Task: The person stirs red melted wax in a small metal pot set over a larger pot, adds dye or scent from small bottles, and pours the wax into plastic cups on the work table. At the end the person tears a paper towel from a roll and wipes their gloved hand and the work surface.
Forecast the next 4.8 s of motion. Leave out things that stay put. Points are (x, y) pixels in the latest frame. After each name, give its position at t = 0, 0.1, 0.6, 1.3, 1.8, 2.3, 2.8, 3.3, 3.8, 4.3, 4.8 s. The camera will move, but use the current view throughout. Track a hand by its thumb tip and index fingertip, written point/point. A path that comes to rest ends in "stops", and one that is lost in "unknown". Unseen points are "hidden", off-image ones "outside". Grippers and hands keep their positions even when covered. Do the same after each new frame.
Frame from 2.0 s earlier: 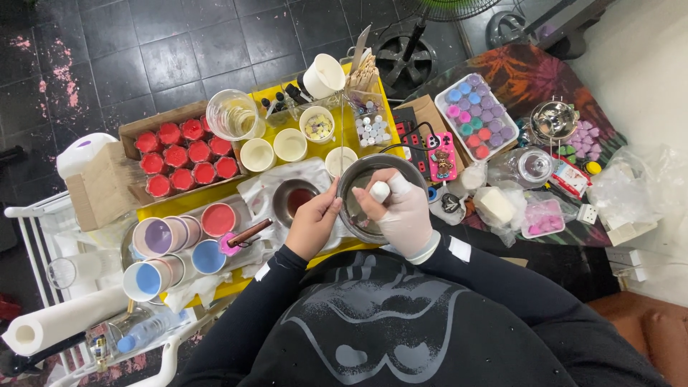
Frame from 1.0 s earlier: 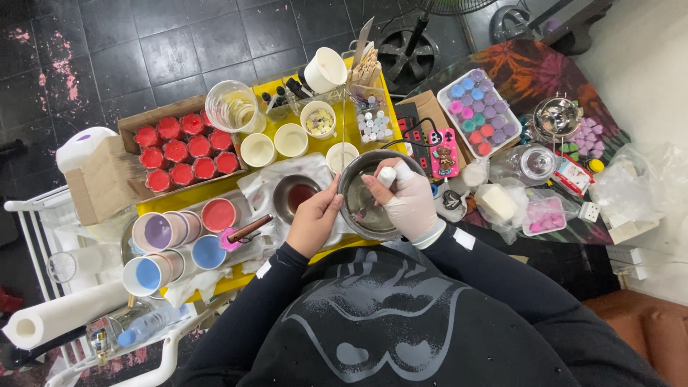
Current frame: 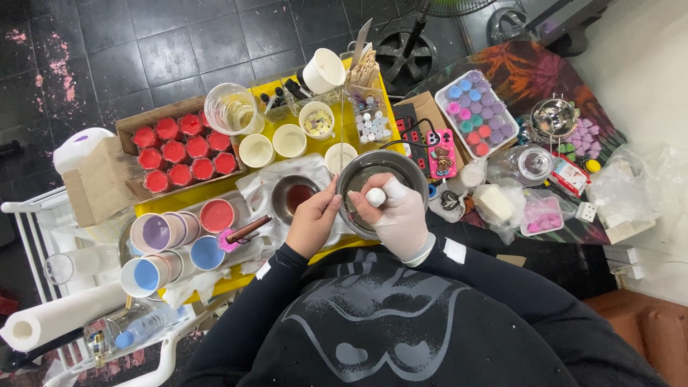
white-handled metal spatula: (370, 204) (370, 205) (373, 209) (371, 212) (368, 211) (314, 198) (302, 209) (311, 210) (338, 200) (348, 198) (400, 183)
left hand: (340, 199)/(339, 178) (340, 200)/(339, 178) (340, 199)/(339, 178) (327, 220)/(348, 219) (318, 220)/(346, 224) (287, 215)/(277, 197) (293, 209)/(291, 202) (300, 212)/(296, 203) (301, 209)/(296, 201) (301, 209)/(301, 206) (303, 203)/(302, 198)
right hand: (355, 199)/(363, 194) (355, 201)/(364, 194) (355, 208)/(364, 203) (356, 208)/(366, 203) (353, 208)/(361, 201) (303, 199)/(308, 193) (294, 217)/(296, 209) (303, 218)/(308, 208) (336, 202)/(337, 196) (349, 197)/(351, 192) (406, 177)/(412, 170)

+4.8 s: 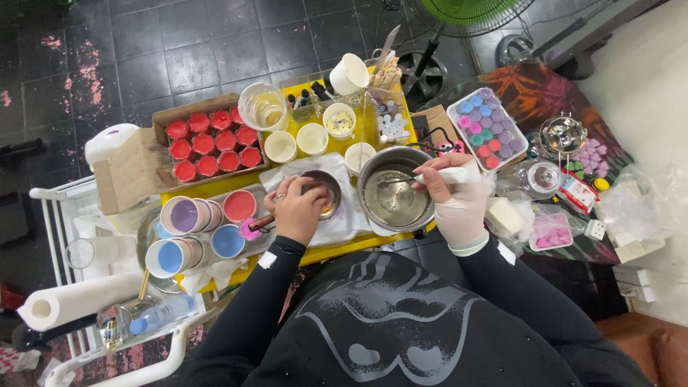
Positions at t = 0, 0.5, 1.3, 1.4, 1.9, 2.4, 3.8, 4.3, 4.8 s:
white-handled metal spatula: (424, 177) (419, 181) (401, 202) (404, 202) (410, 201) (418, 194) (430, 197) (456, 191) (454, 193)
left hand: (323, 198)/(323, 194) (325, 203)/(324, 200) (350, 200)/(347, 172) (350, 201)/(340, 170) (348, 206)/(342, 175) (348, 203)/(346, 187) (324, 203)/(319, 193) (326, 208)/(320, 203) (328, 205)/(317, 202)
right hand: (430, 171)/(436, 165) (414, 171)/(410, 168) (388, 196)/(390, 198) (392, 195)/(391, 197) (403, 194)/(401, 196) (436, 182)/(430, 185) (448, 192)/(443, 189) (481, 185)/(475, 181) (478, 186)/(477, 180)

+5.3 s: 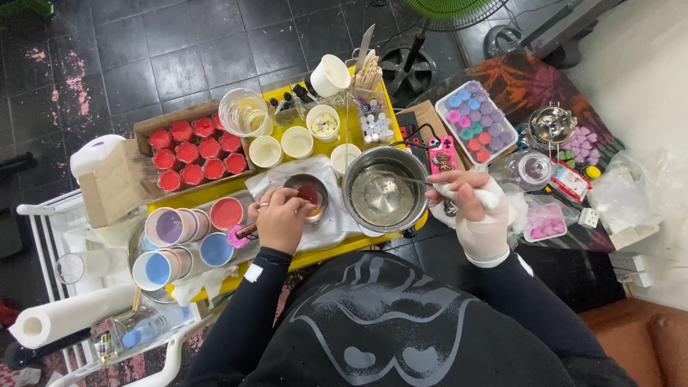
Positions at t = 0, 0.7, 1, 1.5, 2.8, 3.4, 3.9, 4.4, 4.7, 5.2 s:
white-handled metal spatula: (434, 186) (466, 175) (449, 171) (377, 153) (383, 147) (392, 142) (397, 141) (401, 140) (405, 141) (415, 146)
left hand: (310, 207)/(306, 207) (315, 214)/(308, 212) (311, 200)/(309, 192) (345, 168)/(340, 151) (351, 166)/(346, 134) stops
right hand: (467, 184)/(457, 184) (455, 185)/(469, 171) (431, 186)/(441, 169) (371, 166)/(372, 154) (377, 159)/(379, 149) (386, 152)/(388, 144) (388, 152)/(393, 140) (391, 151)/(397, 140) (396, 154)/(403, 144) (406, 156)/(411, 146)

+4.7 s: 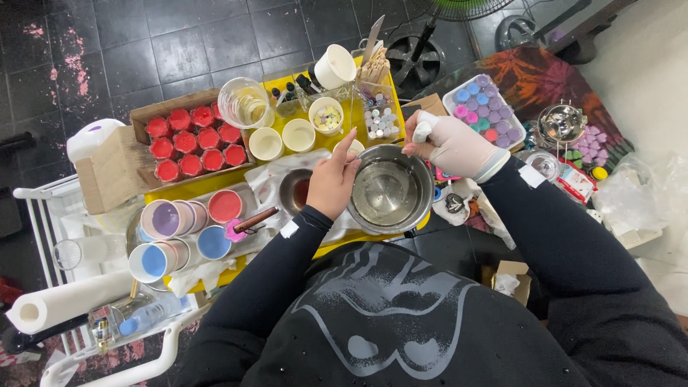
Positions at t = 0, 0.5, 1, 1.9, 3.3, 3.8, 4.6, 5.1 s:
white-handled metal spatula: (415, 141) (425, 146) (429, 154) (435, 169) (458, 190) (389, 167) (303, 185) (323, 177)
left hand: (358, 163)/(353, 132) (357, 163)/(352, 133) (357, 164)/(351, 133) (356, 164)/(350, 133) (356, 164)/(351, 133) (328, 186)/(330, 177) (296, 194)/(294, 187) (298, 201)/(295, 191)
right hand: (404, 154)/(412, 144) (414, 156)/(421, 146) (417, 161)/(423, 151) (422, 165)/(430, 169) (472, 170)/(475, 172) (403, 148)/(408, 144) (293, 191)/(301, 183) (316, 182)/(324, 175)

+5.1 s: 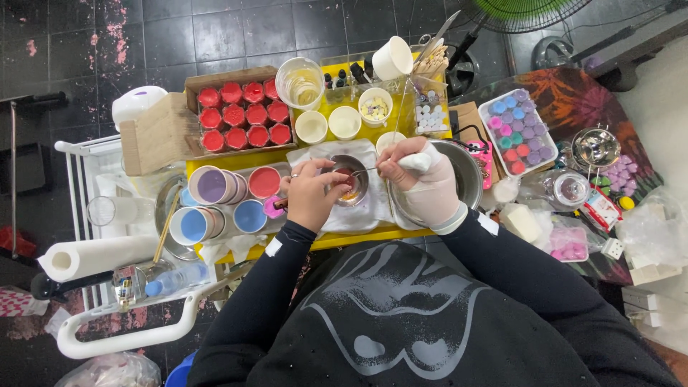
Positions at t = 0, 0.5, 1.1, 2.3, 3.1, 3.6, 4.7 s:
white-handled metal spatula: (390, 166) (420, 164) (496, 165) (453, 143) (495, 192) (495, 224) (490, 181)
left hand: (346, 189)/(345, 179) (347, 193)/(345, 187) (355, 194)/(351, 191) (353, 195)/(350, 188) (360, 190)/(356, 188) stops
right hand: (382, 170)/(392, 164) (424, 156)/(432, 152) (528, 164)/(528, 157) (447, 148)/(448, 139) (476, 182)/(482, 163) (475, 197)/(472, 190) (469, 169)/(475, 164)

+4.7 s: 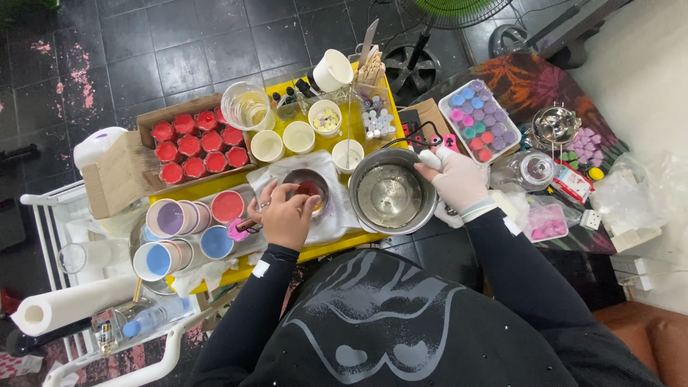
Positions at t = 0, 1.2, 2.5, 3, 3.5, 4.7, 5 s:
white-handled metal spatula: (440, 175) (487, 188) (416, 158) (423, 157) (423, 159) (438, 167) (443, 164)
left hand: (315, 199)/(309, 200) (313, 199)/(310, 189) (366, 186)/(345, 149) stops
right hand: (417, 167)/(424, 160) (482, 151)/(482, 163) (423, 158)/(410, 157) (431, 160)/(415, 155) (425, 161)/(419, 157) (443, 158)/(446, 156) (452, 134)/(453, 142)

